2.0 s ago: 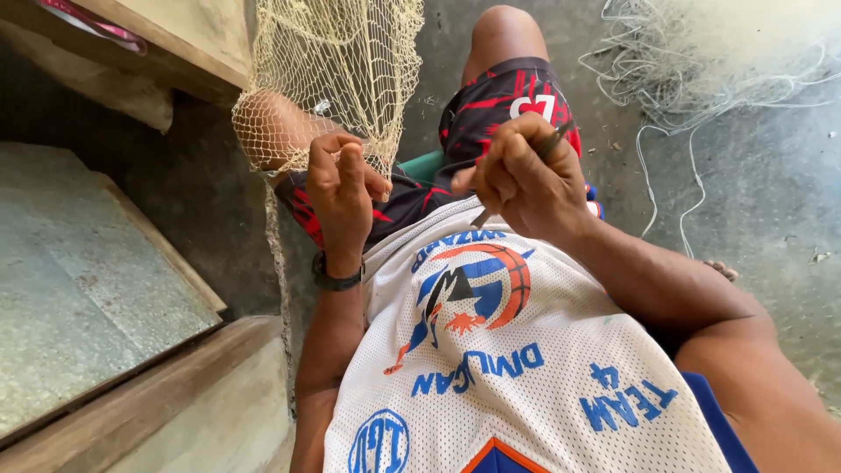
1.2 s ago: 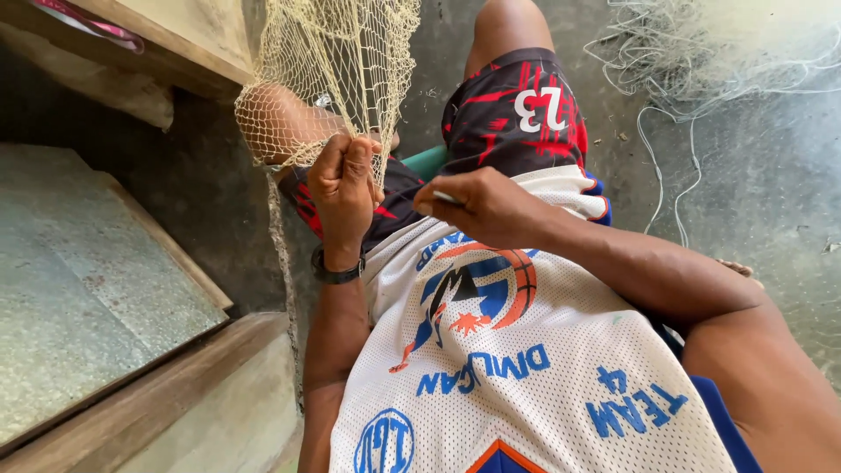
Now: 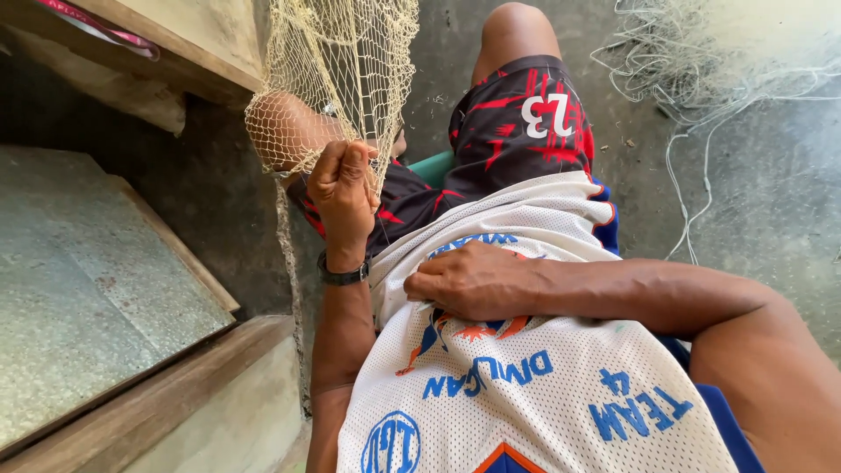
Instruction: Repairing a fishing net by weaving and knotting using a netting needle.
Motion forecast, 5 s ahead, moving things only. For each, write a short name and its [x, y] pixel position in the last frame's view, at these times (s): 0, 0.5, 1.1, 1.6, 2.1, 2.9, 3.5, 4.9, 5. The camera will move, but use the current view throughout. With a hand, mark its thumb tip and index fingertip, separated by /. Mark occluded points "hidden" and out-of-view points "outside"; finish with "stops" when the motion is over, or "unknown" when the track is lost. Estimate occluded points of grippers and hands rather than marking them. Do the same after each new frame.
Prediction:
beige fishing net: [339, 76] [333, 73] [318, 82] [285, 92] [286, 121] [293, 56] [288, 47] [265, 71] [267, 74]
slim netting needle: [435, 281] [423, 298] [374, 282] [507, 236] [512, 203] [404, 173] [276, 319] [337, 82] [346, 79]
left hand: [353, 146]/[372, 152] [364, 156]/[361, 141] [389, 144]/[377, 143] [350, 102]/[362, 94] [323, 159]/[331, 155] [334, 86]/[330, 88] [335, 100]/[339, 91] [302, 143]/[294, 135] [326, 195]/[320, 188]
right hand: [420, 293]/[417, 294] [397, 295]/[391, 289] [387, 281]/[333, 239] [476, 232]/[447, 209] [472, 203]/[454, 187] [416, 182]/[385, 130] [287, 347]/[224, 358] [342, 93]/[327, 68] [348, 87]/[336, 63]

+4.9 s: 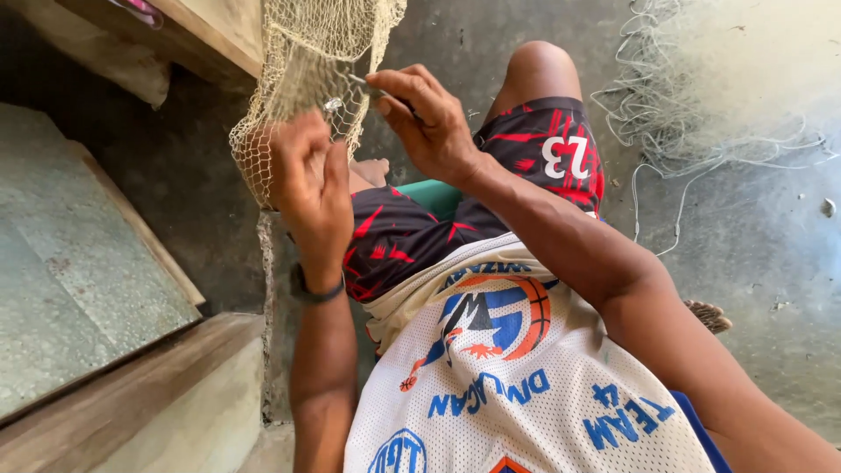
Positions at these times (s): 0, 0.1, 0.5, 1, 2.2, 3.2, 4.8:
beige fishing net: [315, 72] [315, 75] [334, 92] [388, 82] [397, 72] [361, 120] [366, 94]
slim netting needle: [381, 93] [392, 92] [430, 102] [429, 119] [391, 200] [386, 206] hidden
left hand: [339, 148]/[334, 139] [352, 201]/[344, 193] [381, 158]/[354, 153] [348, 118]/[366, 89] [337, 174]/[338, 153] [366, 219]/[363, 206] [362, 194]/[344, 186]
right hand: [384, 104]/[374, 79] [392, 100]/[386, 75] [426, 109]/[421, 96] [434, 123]/[427, 106] [405, 209]/[396, 194] [396, 214]/[390, 189] [476, 10]/[439, 53]

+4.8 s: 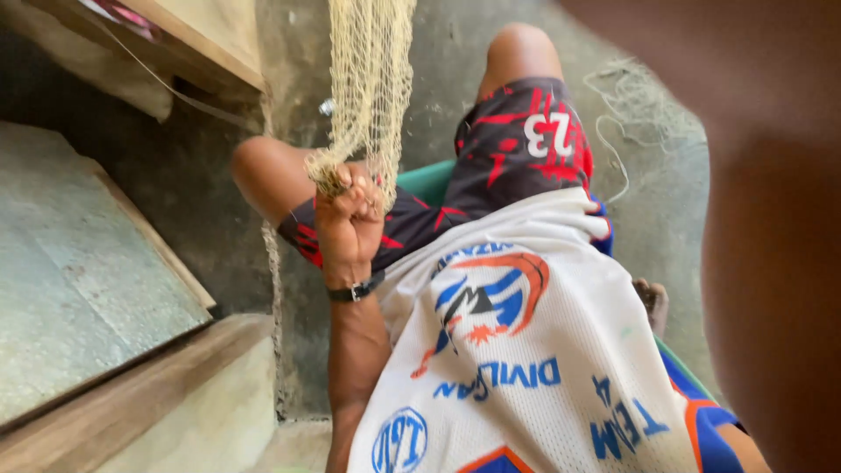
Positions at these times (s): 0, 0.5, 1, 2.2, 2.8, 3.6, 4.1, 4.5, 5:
beige fishing net: [368, 92] [381, 123] [376, 130] [418, 109] [435, 95] [409, 99] [403, 98] [388, 95] [385, 90]
slim netting needle: hidden hidden hidden [420, 182] [440, 223] [538, 201] [672, 153] [554, 238] [405, 344]
left hand: [366, 192]/[348, 185] [370, 193]/[364, 179] [377, 185]/[364, 175] [381, 195]/[390, 195] [412, 199]/[415, 200] [385, 176]/[388, 176] [372, 177]/[374, 181] [347, 172]/[347, 188] [343, 175]/[341, 191]
right hand: outside/[437, 39] [524, 129]/[506, 143] [497, 144]/[474, 156] [433, 181]/[421, 174] [428, 239]/[427, 231] [567, 221]/[549, 207] [649, 156]/[646, 135] [489, 338]/[480, 331] outside

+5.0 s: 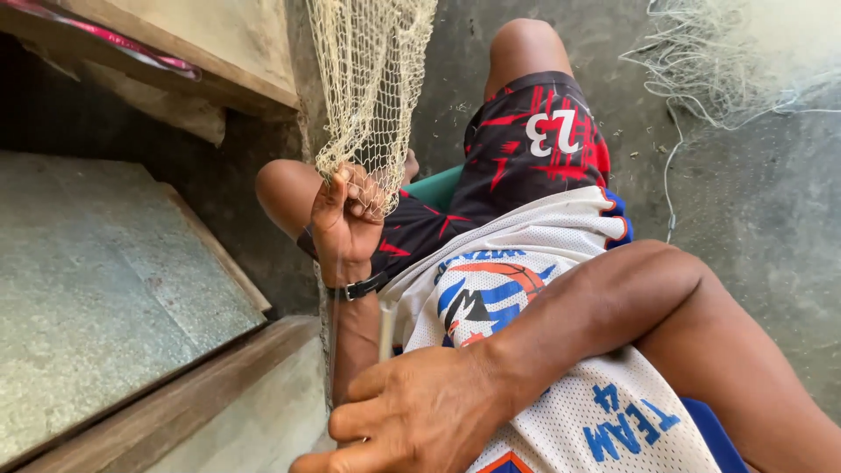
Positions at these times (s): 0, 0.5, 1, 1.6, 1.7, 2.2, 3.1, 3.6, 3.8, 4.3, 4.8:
beige fishing net: [371, 92] [374, 91] [386, 101] [382, 100] [379, 100] [365, 106] [370, 106] [373, 105] [373, 103] [375, 101] [381, 100]
slim netting needle: [386, 335] [453, 210] [412, 283] [392, 298] [400, 297] [408, 294] [413, 301] [414, 308] [416, 309] [413, 316] [414, 282]
left hand: [340, 178]/[342, 193] [345, 179]/[351, 185] [365, 184]/[370, 183] [352, 175]/[366, 179] [349, 174]/[364, 176] [335, 175]/[350, 182] [343, 184]/[359, 189] [345, 181]/[361, 187] [348, 180]/[364, 187] [354, 178]/[371, 184] [361, 191]/[363, 180]
right hand: [363, 467]/[305, 467] [432, 228]/[416, 209] [413, 287]/[395, 278] [390, 296]/[369, 279] [397, 296]/[377, 279] [397, 295]/[375, 279] [402, 297]/[380, 291] [405, 302]/[386, 296] [407, 304]/[389, 297] [404, 309]/[396, 304] [376, 313]/[360, 300]

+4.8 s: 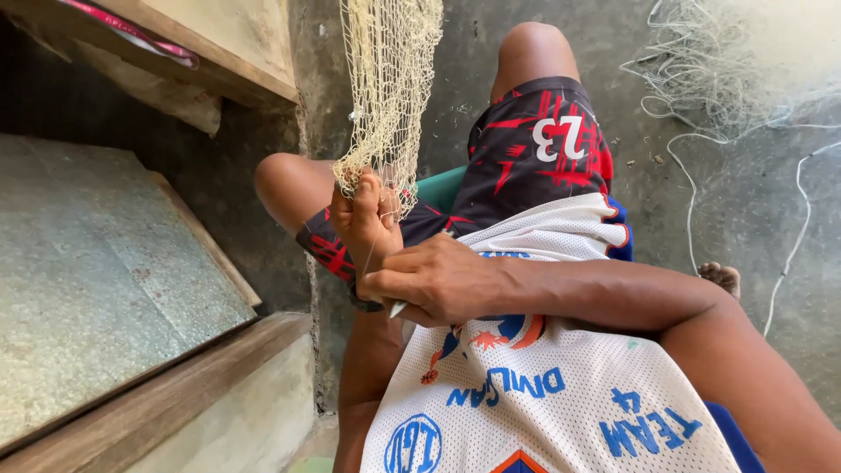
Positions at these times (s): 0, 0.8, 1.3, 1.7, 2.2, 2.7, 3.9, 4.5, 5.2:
beige fishing net: [389, 95] [406, 96] [407, 98] [412, 101] [407, 112] [395, 112] [383, 116] [393, 112] [394, 107]
slim netting needle: [418, 279] [412, 278] [409, 279] [414, 282] [419, 330] [419, 324] [409, 191] [403, 208] [405, 199]
left hand: [364, 185]/[366, 175] [402, 202]/[400, 201] [409, 206]/[408, 204] [405, 214]/[410, 206] [405, 226]/[400, 218] [400, 229]/[383, 215] [367, 217]/[371, 211] [372, 210]/[374, 208] [376, 204]/[381, 200]
right hand: [379, 308]/[362, 295] [379, 290]/[342, 280] [390, 287]/[346, 281] [382, 293]/[356, 278] [407, 336]/[384, 310] [427, 324]/[378, 281] [433, 187]/[417, 182] [425, 203]/[411, 193] [438, 187]/[425, 193]

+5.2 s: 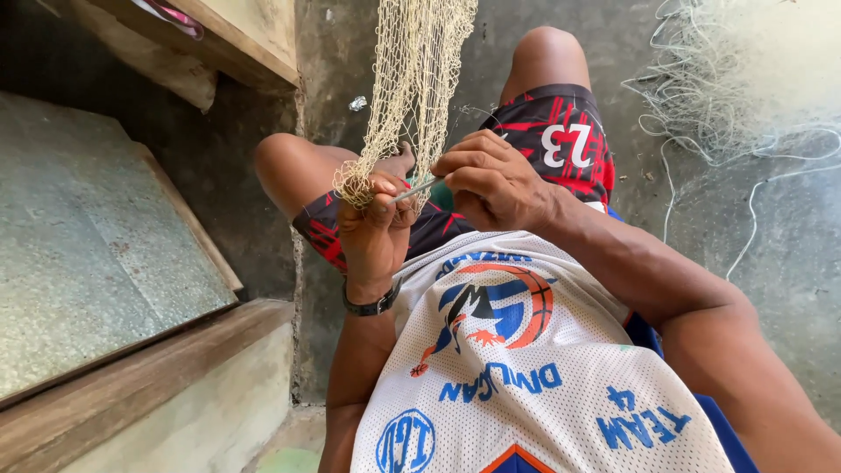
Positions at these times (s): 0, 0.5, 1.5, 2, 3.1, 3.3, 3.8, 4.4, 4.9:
beige fishing net: [413, 95] [421, 89] [405, 85] [391, 79] [417, 97] [420, 98] [418, 99] [426, 94] [439, 80]
slim netting needle: [420, 188] [392, 209] [475, 186] [504, 318] [492, 214] [497, 247] [553, 286] [600, 275] [386, 306]
left hand: [386, 192]/[390, 189] [398, 194]/[396, 191] [363, 181]/[372, 177] [346, 169]/[355, 164] [395, 185]/[394, 179] [401, 187]/[395, 180] [414, 191]/[396, 185] [430, 183]/[413, 185] [441, 184]/[427, 169]
right hand: [454, 178]/[442, 183] [412, 211]/[396, 191] [466, 211]/[451, 187] [499, 327]/[484, 335] [484, 226]/[469, 218] [486, 257]/[472, 255] [531, 297]/[510, 301] [568, 287]/[543, 289] [397, 324]/[365, 290]

